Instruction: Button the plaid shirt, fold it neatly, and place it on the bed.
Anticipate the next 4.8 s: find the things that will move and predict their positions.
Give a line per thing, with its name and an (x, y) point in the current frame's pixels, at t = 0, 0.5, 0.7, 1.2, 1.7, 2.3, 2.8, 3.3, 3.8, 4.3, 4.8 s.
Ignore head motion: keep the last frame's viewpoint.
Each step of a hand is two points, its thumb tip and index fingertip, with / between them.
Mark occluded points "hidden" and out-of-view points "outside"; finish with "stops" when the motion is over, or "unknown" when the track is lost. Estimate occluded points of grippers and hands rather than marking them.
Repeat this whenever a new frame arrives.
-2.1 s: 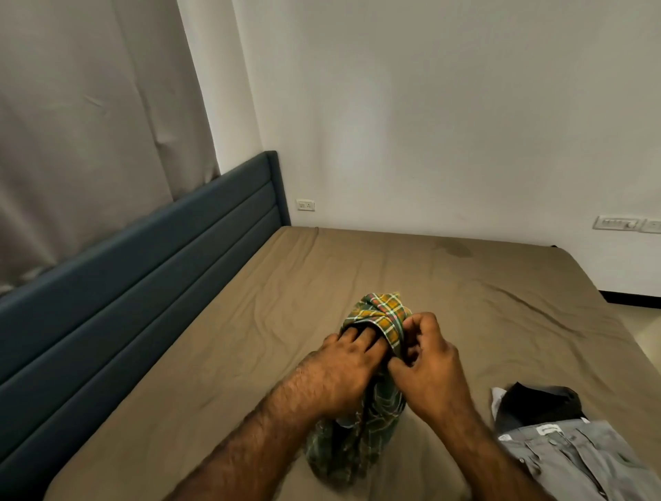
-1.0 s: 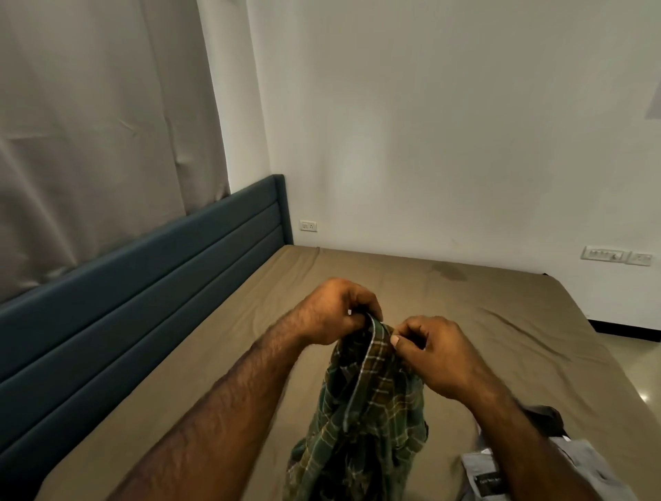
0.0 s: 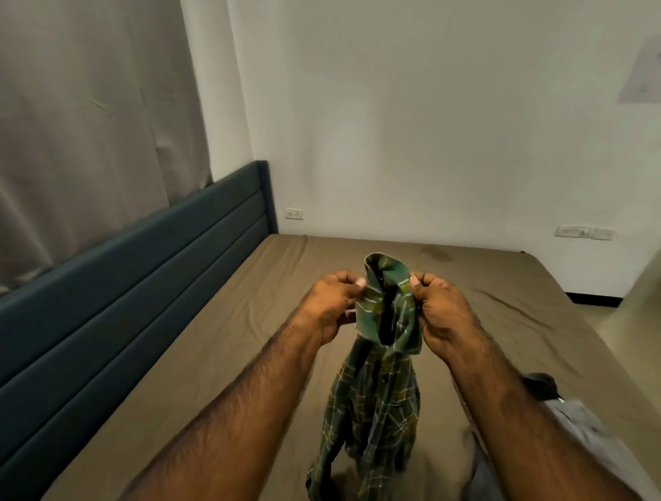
green plaid shirt: (374, 387) (339, 410) (346, 402) (335, 353) (332, 347) (354, 367) (381, 374) (446, 382) (439, 370) (428, 313) (416, 321)
left hand: (367, 285)/(371, 285) (393, 315)/(366, 301) (357, 305)/(352, 307) (337, 249)/(357, 256) (331, 224)/(346, 221) (345, 241)/(353, 252) (361, 256)/(355, 256) (418, 220)/(415, 240) (359, 268)/(364, 251) (357, 227)/(349, 232) (309, 234)/(311, 232)
right hand: (411, 281)/(398, 283) (398, 262)/(401, 291) (417, 253)/(414, 278) (424, 247)/(397, 251) (380, 257)/(383, 243) (427, 246)/(409, 261) (462, 270)/(461, 269) (490, 293)/(462, 277) (518, 247)/(514, 251) (526, 230)/(521, 231) (506, 243)/(504, 239)

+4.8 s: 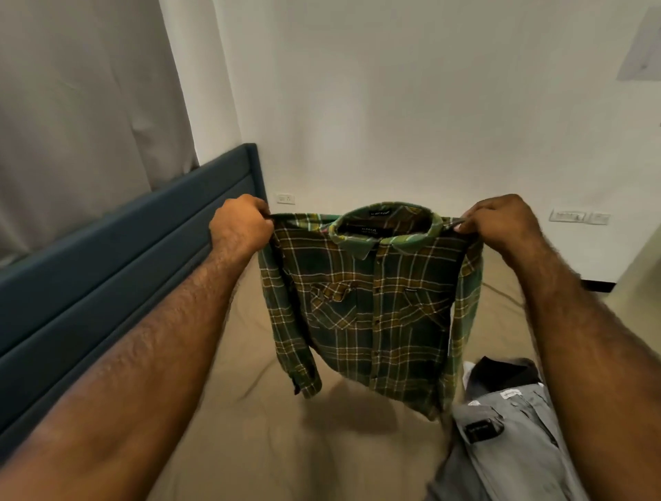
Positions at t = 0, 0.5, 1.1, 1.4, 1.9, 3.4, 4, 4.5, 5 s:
green plaid shirt: (374, 305) (339, 306) (421, 333) (362, 347) (304, 371) (318, 386) (312, 407) (307, 404) (303, 404)
left hand: (267, 219)/(269, 218) (330, 193)/(324, 196) (423, 173)/(433, 199) (360, 202)/(361, 221) (260, 389)/(265, 369) (235, 416)/(234, 414) (227, 456)/(223, 459) (225, 451)/(223, 451) (222, 471)/(225, 462)
right hand: (462, 225)/(460, 221) (416, 269)/(418, 272) (436, 259)/(442, 262) (323, 288)/(328, 290) (277, 403)/(274, 408) (329, 456)/(332, 449) (290, 462)/(297, 463) (276, 433)/(283, 437) (245, 413)/(259, 421)

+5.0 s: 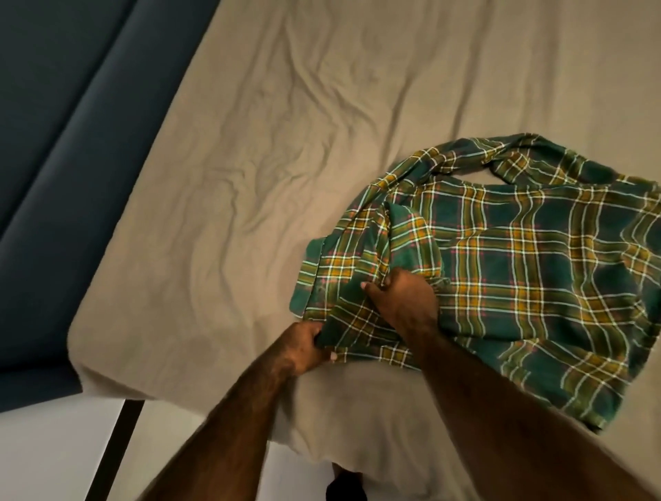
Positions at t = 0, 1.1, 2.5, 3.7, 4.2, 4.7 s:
green plaid shirt: (480, 269) (462, 245) (539, 286) (506, 266) (499, 258) (493, 256)
left hand: (341, 360)/(337, 339) (318, 305)/(312, 292) (646, 411)/(612, 388) (467, 365)/(472, 360) (446, 295)/(422, 285) (342, 323)/(320, 320)
right hand: (364, 279)/(388, 287) (472, 346)/(479, 326) (657, 408)/(637, 395) (646, 365)/(636, 363) outside (639, 373)/(622, 372)

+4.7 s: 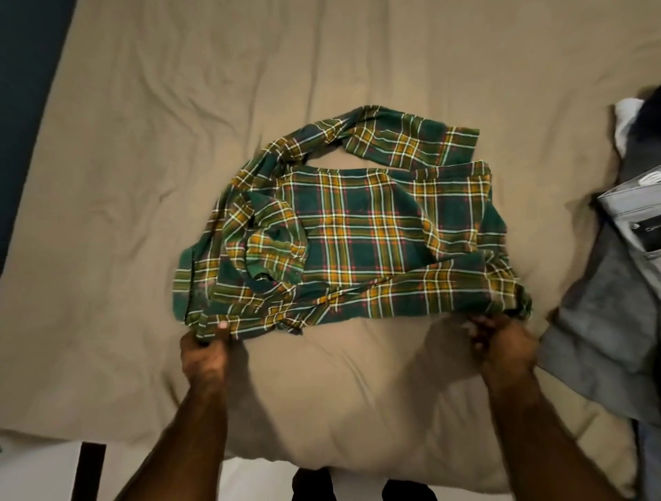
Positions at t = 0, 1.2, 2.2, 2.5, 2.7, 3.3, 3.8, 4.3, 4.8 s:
green plaid shirt: (351, 232) (330, 244) (334, 245) (341, 230) (355, 209) (399, 234) (405, 240) (371, 229) (359, 241)
left hand: (225, 327)/(207, 329) (268, 312)/(270, 304) (371, 295)/(368, 282) (433, 204)/(437, 171) (468, 183)/(469, 154) (479, 148)/(477, 144) (482, 134)/(474, 126) (470, 308)/(469, 293) (472, 332)/(470, 325)
right hand: (490, 310)/(485, 311) (382, 306)/(387, 295) (433, 278)/(438, 273) (463, 274)/(465, 271) (502, 291)/(496, 307) (491, 306)/(484, 313) (538, 316)/(533, 327) (488, 291)/(480, 268) (497, 304)/(500, 309)

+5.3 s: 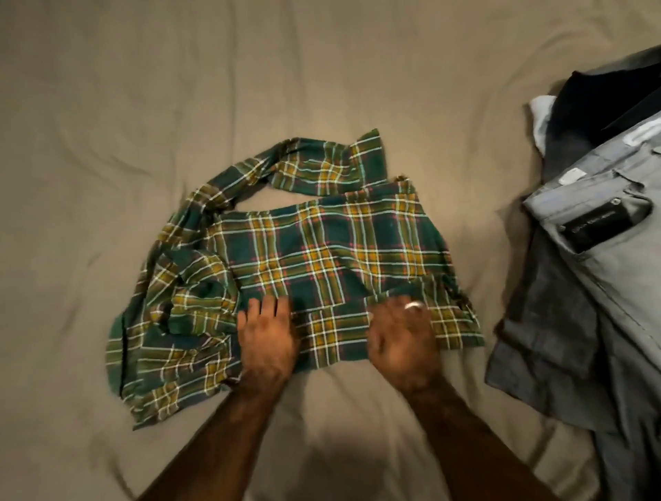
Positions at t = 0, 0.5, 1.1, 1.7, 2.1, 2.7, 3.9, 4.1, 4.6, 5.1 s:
green plaid shirt: (294, 274) (287, 288) (255, 285) (243, 286) (250, 290) (253, 292) (268, 296) (267, 290) (254, 289) (230, 281)
left hand: (295, 325)/(289, 312) (199, 378)/(176, 375) (140, 380)/(135, 370) (126, 355)/(164, 363) (119, 351)/(171, 356) (143, 370)/(145, 370) (239, 375)/(223, 340) (242, 347)/(235, 333) (229, 295)/(223, 279) (180, 202)/(231, 223)
right hand: (387, 318)/(385, 306) (315, 357)/(312, 331) (196, 290)/(216, 276) (249, 360)/(258, 362) (226, 317)/(251, 321) (399, 309)/(399, 304) (324, 346)/(348, 308) (319, 297)/(338, 281) (310, 192)/(327, 178) (238, 219)/(238, 200)

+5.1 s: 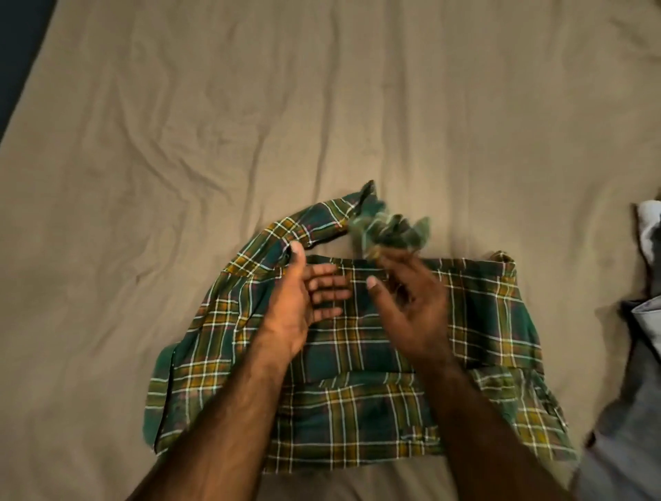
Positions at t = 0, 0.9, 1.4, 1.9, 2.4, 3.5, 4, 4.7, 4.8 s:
green plaid shirt: (351, 351) (375, 389) (368, 401) (366, 404) (362, 393) (361, 399) (396, 393) (411, 362) (399, 364)
left hand: (306, 246)/(340, 271) outside/(374, 494) outside (267, 454)/(264, 451) (239, 352)/(222, 357) (176, 379)/(164, 376) (457, 286)/(446, 279) (532, 335)/(542, 324) (509, 354)/(519, 327)
right hand: (371, 280)/(372, 259) (378, 407)/(370, 431) (323, 428)/(319, 430) outside (357, 312)/(354, 328) (467, 302)/(458, 305) (484, 328)/(488, 312) (560, 319)/(523, 321) (527, 343)/(521, 337)

